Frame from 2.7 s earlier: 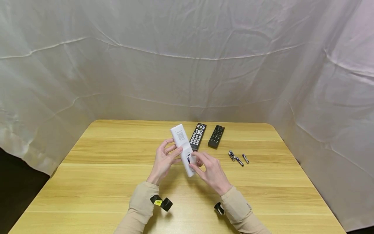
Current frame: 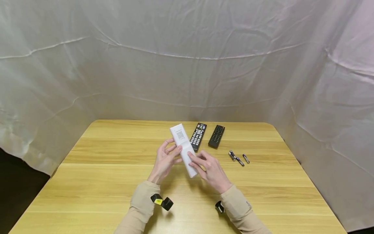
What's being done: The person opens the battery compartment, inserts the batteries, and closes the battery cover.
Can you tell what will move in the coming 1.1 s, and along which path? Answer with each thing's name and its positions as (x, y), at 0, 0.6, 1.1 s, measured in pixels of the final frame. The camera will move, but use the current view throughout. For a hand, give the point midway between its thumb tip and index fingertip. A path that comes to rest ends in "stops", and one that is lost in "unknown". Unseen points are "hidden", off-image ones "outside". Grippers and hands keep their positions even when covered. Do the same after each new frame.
left hand: (180, 144) (178, 144) (173, 143)
right hand: (190, 160) (194, 157) (196, 155)

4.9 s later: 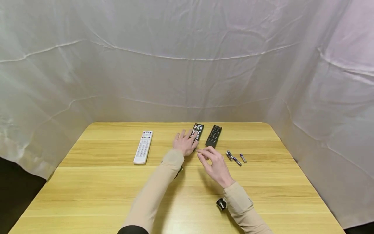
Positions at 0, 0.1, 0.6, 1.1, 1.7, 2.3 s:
black remote with white buttons: (195, 135) (195, 135) (195, 136) (191, 139) (188, 141) (186, 140)
left hand: (198, 136) (199, 138) (198, 141) (193, 146) (189, 146) (184, 146)

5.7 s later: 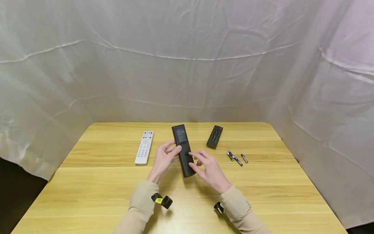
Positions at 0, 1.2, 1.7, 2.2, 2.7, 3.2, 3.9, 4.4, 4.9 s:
black battery cover: (188, 162) (190, 163) (191, 163) (191, 163) (191, 162) (191, 161) (201, 160) (207, 165) (209, 170)
right hand: (190, 159) (190, 162) (190, 162) (191, 163) (191, 163) (191, 161) (201, 157) (206, 162) (208, 169)

